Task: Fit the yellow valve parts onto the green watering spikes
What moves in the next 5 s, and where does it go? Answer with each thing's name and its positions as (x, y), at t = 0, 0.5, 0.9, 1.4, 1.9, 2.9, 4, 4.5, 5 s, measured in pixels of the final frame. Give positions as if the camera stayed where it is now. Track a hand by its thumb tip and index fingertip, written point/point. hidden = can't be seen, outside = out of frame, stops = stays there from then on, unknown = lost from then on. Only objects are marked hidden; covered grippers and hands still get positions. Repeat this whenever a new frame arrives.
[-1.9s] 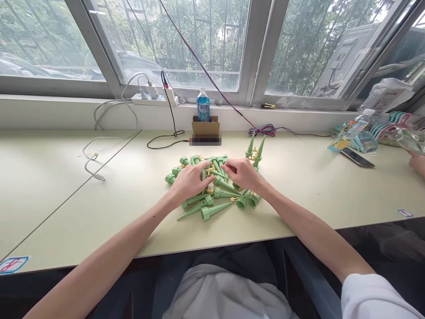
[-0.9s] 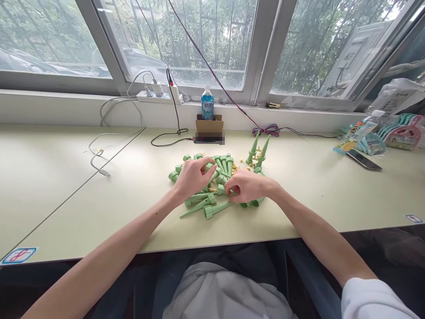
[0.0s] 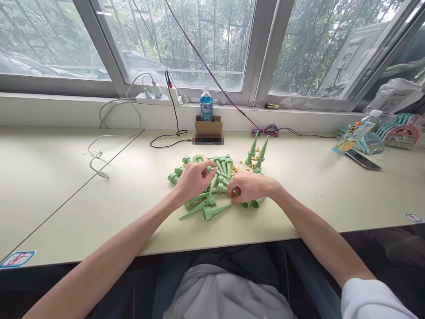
small yellow valve part: hidden hidden (235, 196) (227, 184) (219, 170) (218, 171) (215, 173) (217, 170) (222, 161)
left hand: (216, 170)/(216, 172) (216, 171)/(216, 173) (217, 171)/(217, 173) (216, 171)/(217, 173) (219, 178)/(221, 178) (217, 174)/(220, 169) (217, 180)/(217, 179) (217, 176)/(214, 173) (216, 160)/(211, 159)
right hand: (236, 199)/(236, 202) (236, 201)/(238, 201) (240, 201)/(240, 202) (226, 191)/(227, 194) (221, 170)/(221, 171) (222, 173)/(221, 174) (220, 174)/(216, 177) (221, 170)/(218, 173) (226, 162)/(223, 165)

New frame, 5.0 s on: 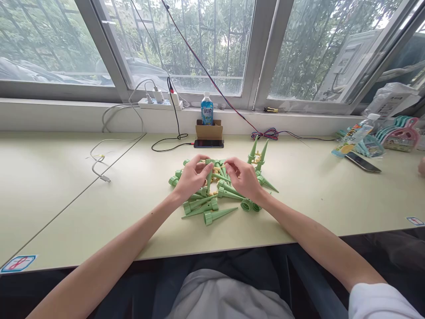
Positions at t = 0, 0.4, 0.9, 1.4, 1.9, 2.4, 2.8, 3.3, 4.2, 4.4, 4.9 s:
small yellow valve part: (222, 165) (223, 165) (219, 168) (219, 169) (219, 170) (219, 172) (218, 172) (219, 170) (217, 171) stops
left hand: (217, 163)/(212, 162) (217, 161)/(212, 162) (219, 165)/(213, 161) (221, 171)/(213, 163) (222, 172)/(213, 163) (224, 173)/(215, 163) (221, 171)/(214, 162) (220, 167)/(215, 161) stops
right hand: (226, 165)/(224, 168) (226, 166)/(223, 169) (220, 171)/(219, 171) (221, 170)/(220, 171) (220, 170)/(221, 174) (221, 169)/(229, 182) (218, 174)/(225, 182) (222, 169)/(222, 180) stops

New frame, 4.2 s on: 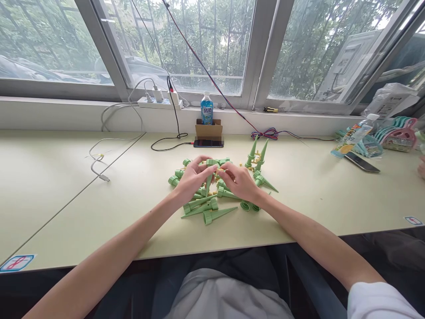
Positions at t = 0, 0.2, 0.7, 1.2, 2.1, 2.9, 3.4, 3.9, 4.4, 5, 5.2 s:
right hand: (219, 172)/(220, 177) (219, 172)/(223, 178) (220, 171)/(222, 178) (220, 171)/(222, 178) (218, 173)/(220, 175) (218, 173)/(222, 177) (218, 173)/(222, 179) (219, 172)/(228, 182) (218, 174)/(223, 181) (219, 173)/(227, 183) (220, 172)/(228, 183)

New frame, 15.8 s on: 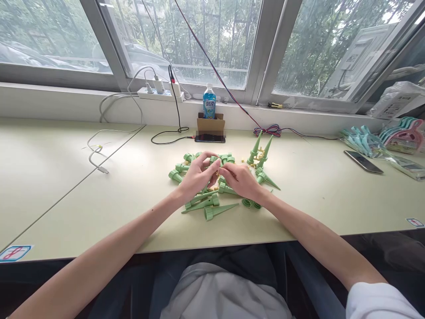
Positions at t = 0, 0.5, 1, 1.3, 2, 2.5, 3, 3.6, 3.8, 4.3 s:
left hand: (225, 161)/(221, 161) (226, 162)/(220, 160) (227, 163)/(221, 160) (227, 164)/(221, 160) (227, 165)/(223, 161) (228, 166)/(223, 162) (228, 168)/(223, 163) stops
right hand: (220, 170)/(225, 179) (219, 171)/(222, 176) (222, 169)/(226, 177) (223, 168)/(230, 178) (219, 171)/(224, 178) (220, 170)/(227, 181) (221, 169)/(225, 181) (221, 170)/(227, 181) (221, 170)/(224, 182) (217, 178)/(221, 183)

